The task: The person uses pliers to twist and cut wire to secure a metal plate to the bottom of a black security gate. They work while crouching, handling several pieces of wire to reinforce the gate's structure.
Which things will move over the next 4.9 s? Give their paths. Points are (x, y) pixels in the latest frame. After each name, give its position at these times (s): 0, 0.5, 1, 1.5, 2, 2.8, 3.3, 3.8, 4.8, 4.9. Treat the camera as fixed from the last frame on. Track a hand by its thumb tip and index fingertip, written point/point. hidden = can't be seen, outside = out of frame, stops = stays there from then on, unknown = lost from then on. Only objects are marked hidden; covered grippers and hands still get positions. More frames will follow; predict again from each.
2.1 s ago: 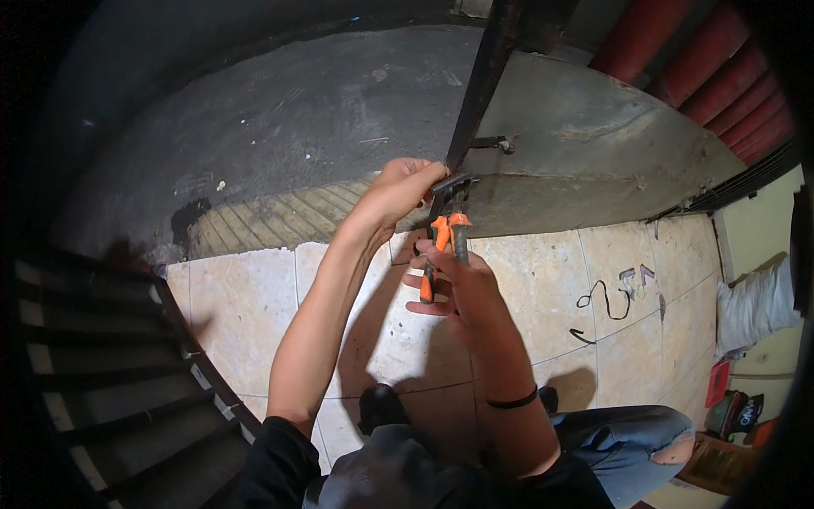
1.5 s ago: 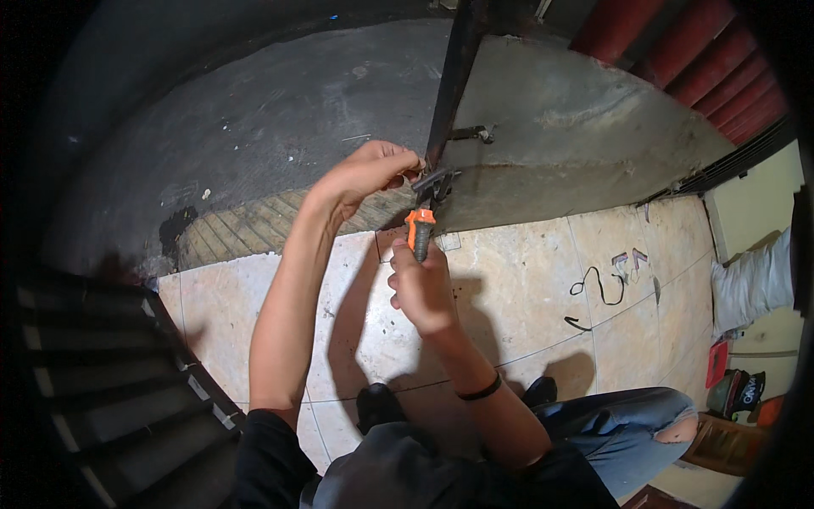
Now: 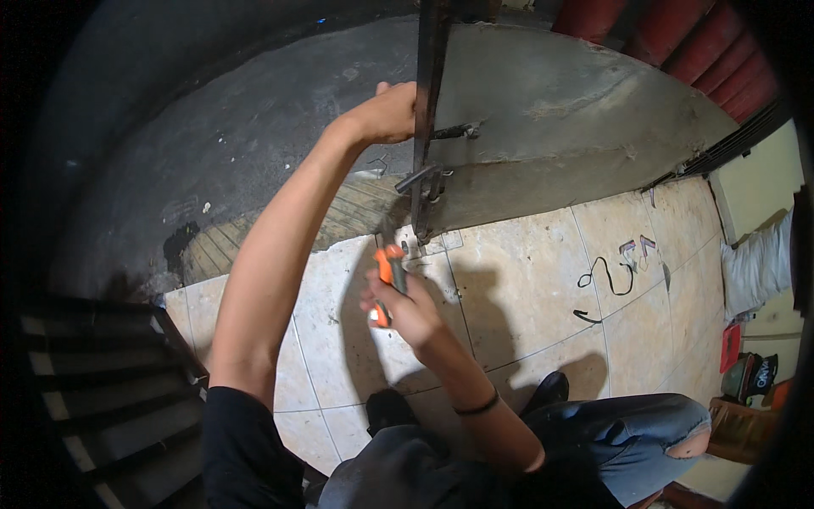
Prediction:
orange and grey cutting pliers: (388, 265) (466, 241) (452, 228) (453, 222) (481, 214) (495, 265) (478, 279) (527, 307) (653, 292) (634, 312)
short piece of thin wire: hidden hidden hidden hidden hidden hidden (361, 139) (510, 347) hidden hidden
left hand: (432, 119)/(434, 113) (413, 120)/(409, 111) (405, 122)/(401, 119) (412, 122)/(410, 121) (402, 113)/(399, 103) (402, 106)/(405, 105) (356, 147)/(366, 142) (490, 344)/(488, 335) (369, 293)/(361, 285) (370, 270)/(360, 260)
right hand: (377, 274)/(371, 273) (454, 263)/(464, 247) (434, 254)/(438, 239) (438, 245)/(440, 244) (513, 231)/(510, 220) (511, 282)/(530, 299) (500, 299)/(506, 307) (526, 343)/(536, 318) (651, 288)/(643, 289) (631, 303)/(618, 306)

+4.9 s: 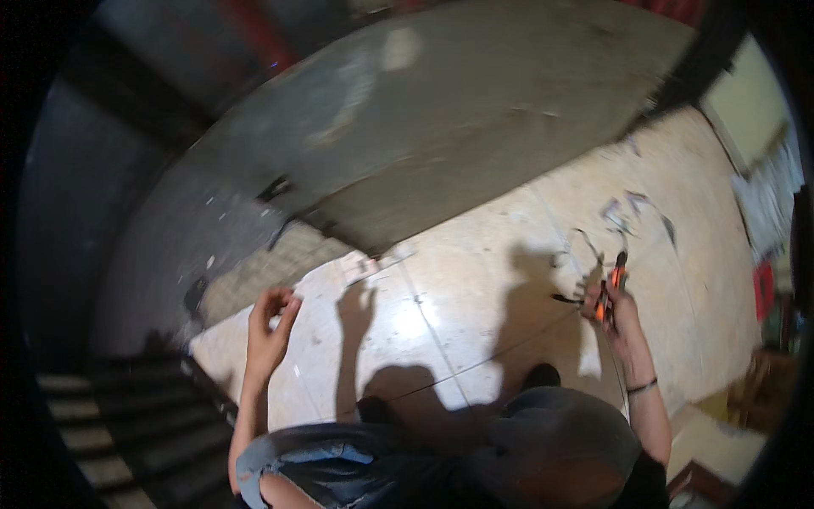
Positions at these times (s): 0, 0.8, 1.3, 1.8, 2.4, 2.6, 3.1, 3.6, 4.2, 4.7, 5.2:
orange and grey cutting pliers: (613, 282) (415, 279) (396, 276) (394, 269) (392, 269) (390, 270) (394, 271) (398, 271) (390, 272) stops
left hand: (297, 305)/(293, 298) (336, 299)/(331, 291) (399, 403)/(389, 396) stops
right hand: (606, 274)/(594, 280) (413, 290)/(411, 283) (393, 277)/(389, 284) (388, 265)/(382, 279) (382, 261)/(383, 275) (375, 267)/(384, 280) (378, 279)/(387, 285) (387, 283)/(399, 292) (386, 271)/(390, 283) (381, 277)/(383, 284) (382, 272)/(383, 281)

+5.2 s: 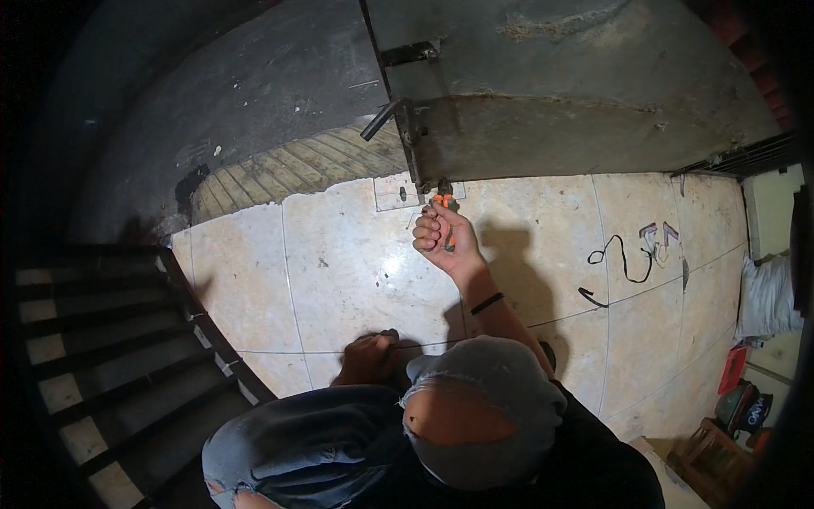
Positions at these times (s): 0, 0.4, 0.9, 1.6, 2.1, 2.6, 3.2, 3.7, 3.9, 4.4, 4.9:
orange and grey cutting pliers: (444, 205) (443, 210) (444, 206) (444, 210) (512, 269) (457, 225) (437, 258) (462, 236) (462, 223) (454, 210) (453, 205)
left hand: (398, 351)/(394, 338) (401, 354)/(395, 340) (403, 357)/(395, 341) (400, 358)/(394, 342) (401, 352)/(397, 339) (400, 355)/(393, 343) (440, 272)/(446, 270) (453, 242)/(468, 250) (458, 223)/(471, 234) (450, 207)/(465, 221) (448, 203)/(464, 218)
right hand: (434, 205)/(434, 215) (427, 211)/(427, 220) (430, 213)/(430, 223) (448, 209)/(436, 211) (514, 286)/(513, 292) (455, 244)/(447, 218) (431, 277)/(451, 267) (439, 268)/(468, 247) (449, 252)/(473, 238) (442, 235)/(463, 226) (443, 234)/(462, 224)

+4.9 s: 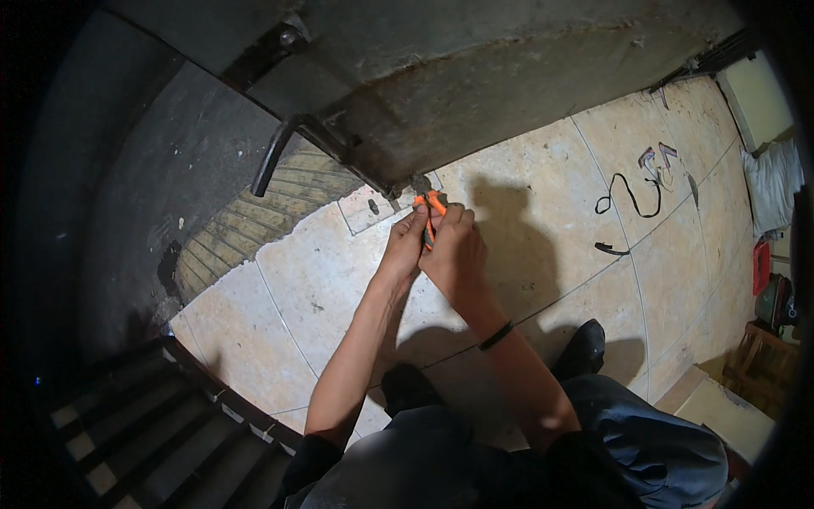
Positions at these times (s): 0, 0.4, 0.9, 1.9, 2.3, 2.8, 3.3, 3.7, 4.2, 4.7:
left hand: (423, 204)/(447, 213) (425, 208)/(444, 211) (444, 194)/(462, 202) (452, 187)/(452, 199) (440, 182)/(451, 196) (449, 184)/(458, 193) (427, 188)/(453, 191) (361, 317)/(384, 316) (409, 350)/(411, 354) (409, 350)/(413, 354)
right hand: (429, 237)/(447, 221) (434, 227)/(455, 222) (437, 224)/(455, 218) (442, 235)/(448, 228) (443, 231)/(455, 214) (444, 222)/(456, 205) (437, 216)/(447, 204) (458, 220)/(463, 209) (444, 239)/(464, 219) (446, 230)/(470, 207)

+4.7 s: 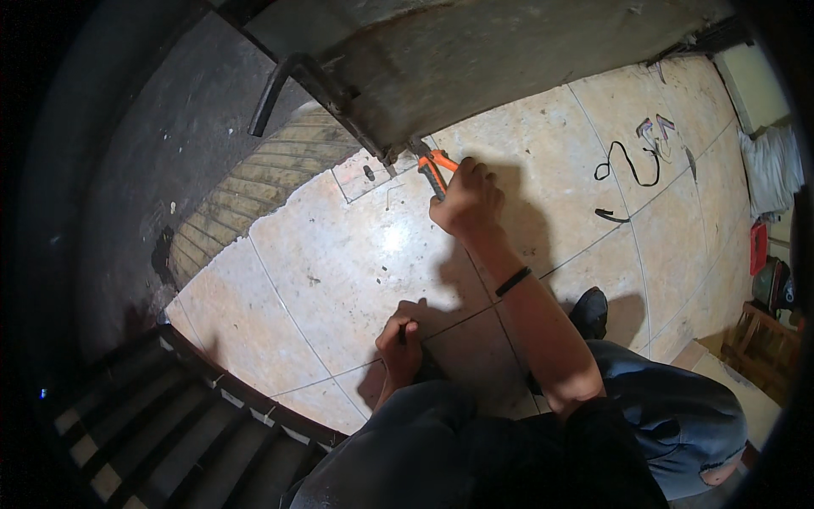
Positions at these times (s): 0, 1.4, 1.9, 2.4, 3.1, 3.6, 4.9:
orange and grey cutting pliers: (435, 164) (411, 180) (445, 186) (442, 149) (484, 182) (459, 150) (452, 215)
short piece of thin wire: hidden hidden hidden hidden hidden (385, 275) (365, 197)
left hand: (409, 321)/(413, 324) (411, 324)/(412, 325) (407, 322)/(410, 325) (412, 320)/(414, 320) (393, 286)/(390, 290) (383, 281)/(383, 282) (338, 219)/(344, 194)
right hand: (443, 195)/(467, 171) (411, 185)/(403, 194) (429, 206)/(432, 215) (470, 167)/(479, 159) (505, 204)/(519, 166) (488, 146)/(487, 133) (458, 235)/(459, 240)

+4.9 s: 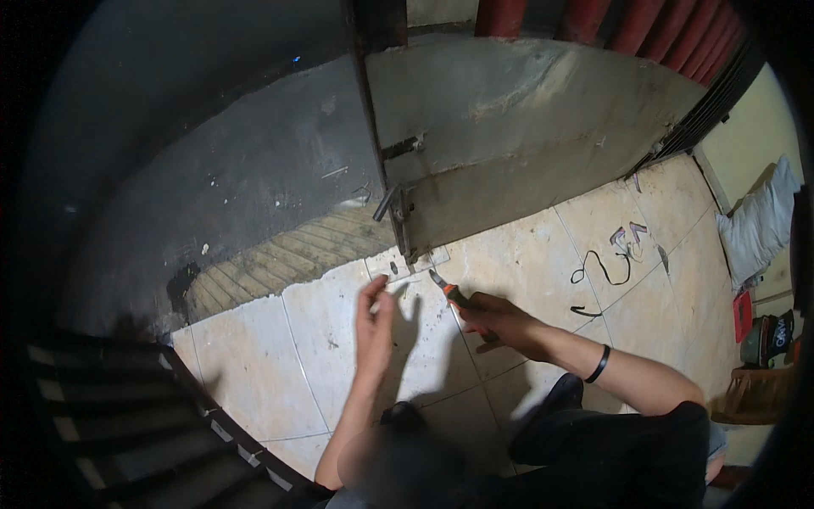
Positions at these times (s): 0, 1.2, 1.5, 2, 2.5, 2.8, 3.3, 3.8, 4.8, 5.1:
orange and grey cutting pliers: (457, 299) (457, 268) (444, 262) (461, 259) (455, 248) (446, 252) (446, 251) (453, 250) (523, 307) (504, 335)
short piece of thin wire: (399, 280) hidden hidden hidden hidden hidden hidden hidden (317, 381) hidden
left hand: (381, 290)/(382, 276) (370, 121)/(354, 99) (360, 96)/(331, 72) (331, 232)/(324, 218) (421, 414)/(411, 428) (422, 413)/(413, 427) (424, 415)/(414, 429) (426, 415)/(417, 428) (317, 386)/(312, 378) (340, 383)/(337, 379)
right hand: (460, 310)/(459, 318) (458, 279)/(464, 286) (450, 273)/(451, 281) (464, 255)/(454, 269) (455, 257)/(473, 258) (450, 256)/(466, 259) (448, 254)/(473, 249) (460, 263)/(476, 250) (517, 314)/(515, 328) (503, 349)/(503, 350)

